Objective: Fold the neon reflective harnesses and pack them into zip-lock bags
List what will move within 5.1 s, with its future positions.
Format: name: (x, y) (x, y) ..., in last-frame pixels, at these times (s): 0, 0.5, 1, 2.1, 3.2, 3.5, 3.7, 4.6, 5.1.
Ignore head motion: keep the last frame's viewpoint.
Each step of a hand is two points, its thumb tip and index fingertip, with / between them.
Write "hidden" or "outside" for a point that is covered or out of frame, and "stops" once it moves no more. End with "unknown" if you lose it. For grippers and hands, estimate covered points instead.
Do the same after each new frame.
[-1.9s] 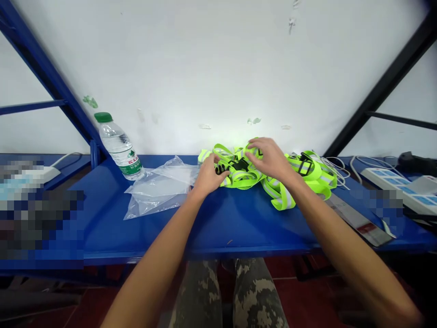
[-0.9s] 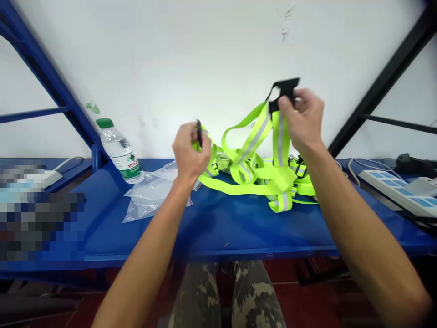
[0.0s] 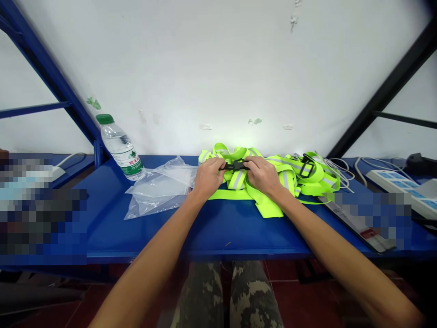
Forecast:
neon reflective harness: (239, 179) (238, 180) (237, 181) (242, 163) (245, 166) (243, 167) (243, 164) (247, 166) (239, 156)
left hand: (222, 169)/(224, 170) (223, 169)/(226, 173) (224, 173)/(229, 169) (201, 147)/(204, 142) (200, 156)/(200, 149) (195, 160)/(196, 152) (192, 164)/(194, 156) (198, 137)/(190, 143) (193, 165)/(193, 162)
right hand: (251, 167)/(243, 166) (249, 169)/(240, 167) (249, 172)/(241, 173) (291, 140)/(290, 129) (282, 149)/(294, 147) unknown

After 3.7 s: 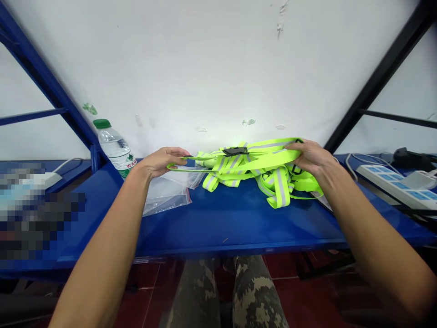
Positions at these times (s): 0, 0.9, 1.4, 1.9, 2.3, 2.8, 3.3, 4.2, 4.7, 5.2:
neon reflective harness: (238, 163) (242, 165) (234, 155) (237, 185) (239, 183) (238, 187) (240, 188) (240, 186) (239, 184) (236, 178)
left hand: (189, 165)/(190, 157) (193, 139)/(186, 145) (190, 166)/(190, 163) (242, 214)/(235, 184) (236, 198)/(231, 182) (239, 211)/(236, 193) (240, 212)/(236, 198) (245, 217)/(235, 204) (248, 212)/(235, 199) (242, 202)/(236, 198)
right hand: (283, 149)/(285, 141) (285, 144)/(282, 140) (278, 149)/(283, 146) (266, 197)/(272, 200) (273, 191)/(275, 189) (268, 193)/(271, 192) (280, 196)/(279, 192) (275, 192)/(274, 188) (262, 191)/(263, 185) (236, 196)/(240, 186)

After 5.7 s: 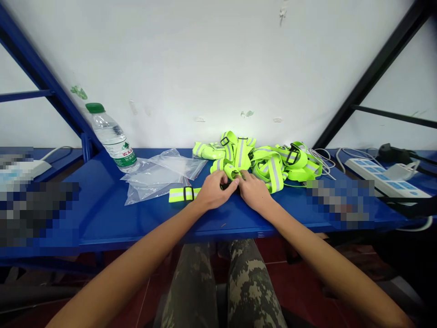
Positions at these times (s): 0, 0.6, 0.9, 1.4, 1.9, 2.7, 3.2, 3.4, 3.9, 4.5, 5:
neon reflective harness: (233, 166) (230, 168) (230, 168) (226, 171) (225, 172) (231, 167) (229, 169) (230, 170) (229, 169) (232, 169) (234, 169)
left hand: (235, 181)/(227, 184) (223, 183)/(223, 183) (225, 184)/(223, 184) (205, 181)/(187, 179) (197, 182)/(184, 174) (231, 187)/(238, 183) (230, 198)/(235, 192) (232, 205)/(236, 194) (228, 201)/(232, 188) (229, 193)/(233, 184) (232, 184)/(226, 182)
right hand: (240, 183)/(236, 177) (234, 194)/(231, 177) (229, 198)/(223, 185) (229, 201)/(222, 187) (229, 200)/(225, 188) (231, 200)/(226, 192) (234, 201)/(229, 184) (233, 203)/(233, 192) (234, 206)/(233, 191) (236, 198)/(235, 190) (239, 192)/(237, 187)

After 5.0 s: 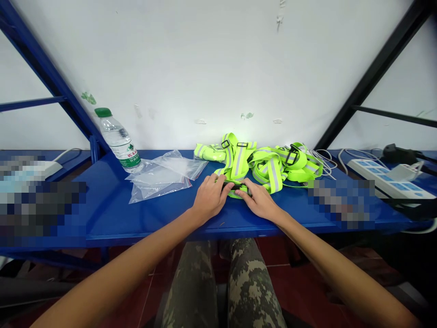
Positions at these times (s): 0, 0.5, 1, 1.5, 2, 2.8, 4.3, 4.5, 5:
left hand: (231, 184)/(226, 182) (227, 174)/(224, 183) (229, 177)/(227, 178) (228, 179)/(229, 176) (227, 179)/(229, 176) (230, 171)/(226, 177) (234, 181)/(229, 184) stops
right hand: (238, 191)/(237, 187) (238, 188)/(232, 184) (239, 185)/(233, 186) (233, 200)/(230, 189) (233, 194)/(231, 188) (237, 179)/(237, 177) (238, 178)/(236, 178) (239, 176)/(238, 175) (235, 199)/(233, 186)

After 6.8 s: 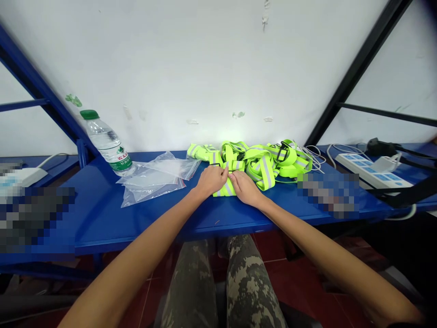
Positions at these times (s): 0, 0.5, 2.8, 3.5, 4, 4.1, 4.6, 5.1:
right hand: (229, 175)/(229, 183) (224, 191)/(223, 175) (225, 172)/(224, 177) (220, 189)/(216, 179) (222, 170)/(223, 179) (223, 168)/(223, 175) (218, 189)/(215, 164) (215, 184)/(219, 175)

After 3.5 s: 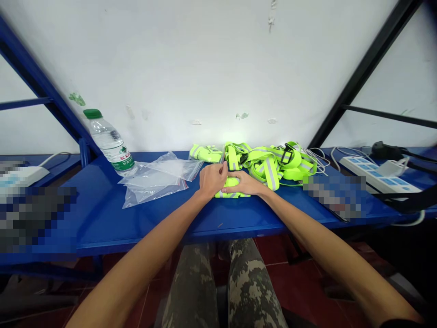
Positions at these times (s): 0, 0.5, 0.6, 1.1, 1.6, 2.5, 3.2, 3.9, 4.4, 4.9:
neon reflective harness: (230, 185) (230, 184) (228, 180) (228, 177) (226, 177) (228, 171) (230, 172) (229, 172) (228, 171) (224, 170)
clear zip-lock bag: (171, 168) (171, 168) (171, 168) (171, 168) (171, 168) (182, 168) (188, 167) (199, 169) (207, 170) (207, 170)
left hand: (227, 163)/(223, 176) (240, 198)/(233, 172) (239, 190)/(232, 168) (229, 168)/(223, 164) (215, 157)/(215, 165) (212, 167)/(211, 160) (222, 173)/(227, 166) (221, 170)/(225, 164) (232, 178)/(232, 167) (220, 176)/(220, 167)
right hand: (222, 191)/(219, 180) (225, 172)/(225, 180) (226, 169)/(225, 176) (220, 190)/(217, 165) (218, 186)/(222, 176) (222, 174)/(226, 167) (220, 172)/(221, 166) (224, 169)/(230, 162) (227, 167)/(236, 163) (228, 172)/(229, 161)

